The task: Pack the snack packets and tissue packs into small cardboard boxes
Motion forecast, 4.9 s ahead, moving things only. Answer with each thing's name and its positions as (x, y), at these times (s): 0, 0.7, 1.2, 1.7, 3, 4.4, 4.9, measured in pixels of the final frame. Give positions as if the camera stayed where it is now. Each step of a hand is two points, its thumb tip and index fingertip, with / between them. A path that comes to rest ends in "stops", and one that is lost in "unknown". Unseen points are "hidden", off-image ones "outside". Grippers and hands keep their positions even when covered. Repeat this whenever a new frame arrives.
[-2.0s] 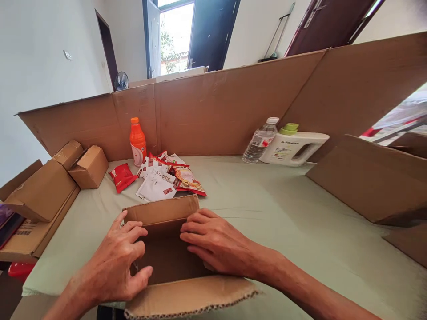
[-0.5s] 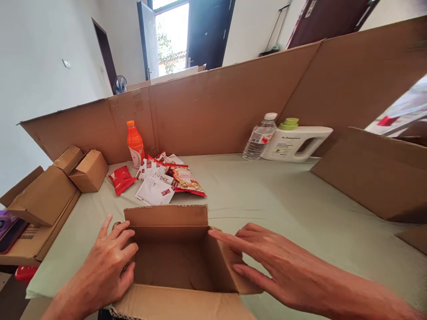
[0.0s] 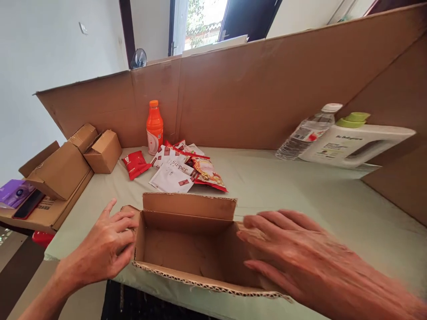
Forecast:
small taped cardboard box: (190, 244) (183, 243) (200, 220) (197, 209) (217, 255) hidden (212, 253)
red snack packet: (135, 164) (135, 164) (135, 164) hidden (197, 227) (198, 259) (198, 259)
bunch of white packets: (172, 176) (172, 176) (172, 176) (172, 176) (172, 176) (167, 180) (171, 160)
left hand: (130, 240)/(133, 250) (152, 260)/(152, 225) (158, 234)/(161, 227) (156, 226)/(158, 221) (160, 267)/(169, 277) unknown
right hand: (245, 251)/(237, 241) (233, 250)/(207, 213) (155, 171)/(151, 169) unknown

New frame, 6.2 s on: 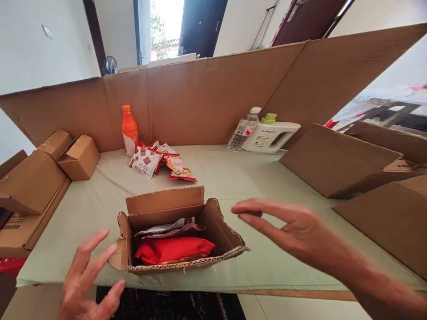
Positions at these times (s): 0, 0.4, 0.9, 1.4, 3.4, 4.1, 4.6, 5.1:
small taped cardboard box: (177, 231) (178, 232) (181, 238) (149, 228) (58, 190) stops
small brown cardboard box: (390, 222) (390, 222) (390, 222) hidden (383, 217) (191, 225) (190, 224) (191, 229)
red and yellow snack packet: (179, 168) (179, 168) (179, 168) (179, 168) (179, 168) (179, 168) (183, 163) (257, 126)
left hand: (114, 273)/(118, 251) (130, 258)/(131, 235) (127, 255)/(131, 232) (117, 265)/(126, 244) (128, 221)/(124, 207) (141, 246)/(156, 236) (139, 240)/(152, 246) (140, 250)/(158, 245)
right hand: (240, 215)/(231, 214) (223, 227)/(201, 228) (228, 247)/(205, 213) (186, 223)/(172, 204) (322, 209)/(319, 203) (191, 163)/(187, 166) (183, 166)/(186, 166) (251, 156)/(239, 159)

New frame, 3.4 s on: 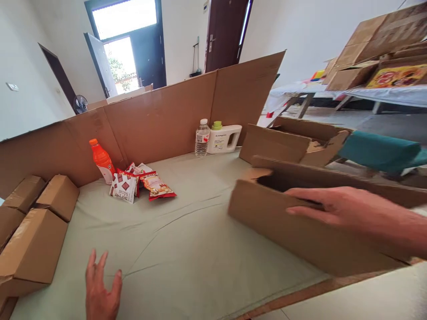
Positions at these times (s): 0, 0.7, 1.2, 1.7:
small brown cardboard box: (314, 213) (143, 271) (151, 256) (134, 294)
red and yellow snack packet: (157, 186) (157, 186) (160, 184) (192, 155)
left hand: (114, 267)/(108, 251) (123, 305)/(136, 288) (121, 296)/(135, 301) (119, 314)/(136, 303)
right hand: (281, 208)/(277, 202) (160, 189)/(160, 191) (161, 188)/(165, 186) (196, 182)/(192, 183)

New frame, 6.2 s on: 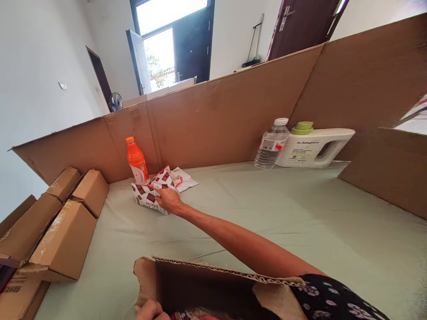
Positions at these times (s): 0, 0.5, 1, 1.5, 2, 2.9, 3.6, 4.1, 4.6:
bunch of white and red packets: (149, 196) (187, 226) (282, 208) (195, 307) (196, 294) (192, 291) (196, 288) (190, 288) (197, 309)
right hand: (154, 201)/(156, 195) (199, 217)/(203, 227) (364, 238)/(316, 236) (237, 310)/(230, 312) (229, 316)/(224, 311) outside (219, 283)/(218, 292) (206, 284)/(197, 284) (204, 301)/(180, 293)

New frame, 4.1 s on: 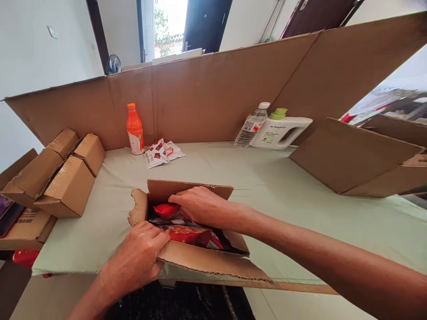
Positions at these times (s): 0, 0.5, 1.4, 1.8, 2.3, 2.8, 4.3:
small brown cardboard box: (192, 235) (192, 228) (199, 220) (197, 228) (130, 198) (108, 154) (106, 151)
bunch of white and red packets: (168, 213) (172, 219) (187, 209) hidden hidden hidden hidden
left hand: (153, 255)/(168, 250) (151, 249)/(172, 238) (148, 221)/(147, 204) (156, 233)/(163, 217) (127, 220)/(127, 207) (113, 164)/(108, 158) (154, 211)/(147, 198)
right hand: (179, 209)/(173, 212) (177, 214)/(162, 213) (244, 218)/(228, 190) (230, 253)/(221, 219) (156, 181)/(148, 171) (140, 202)/(134, 195) unknown

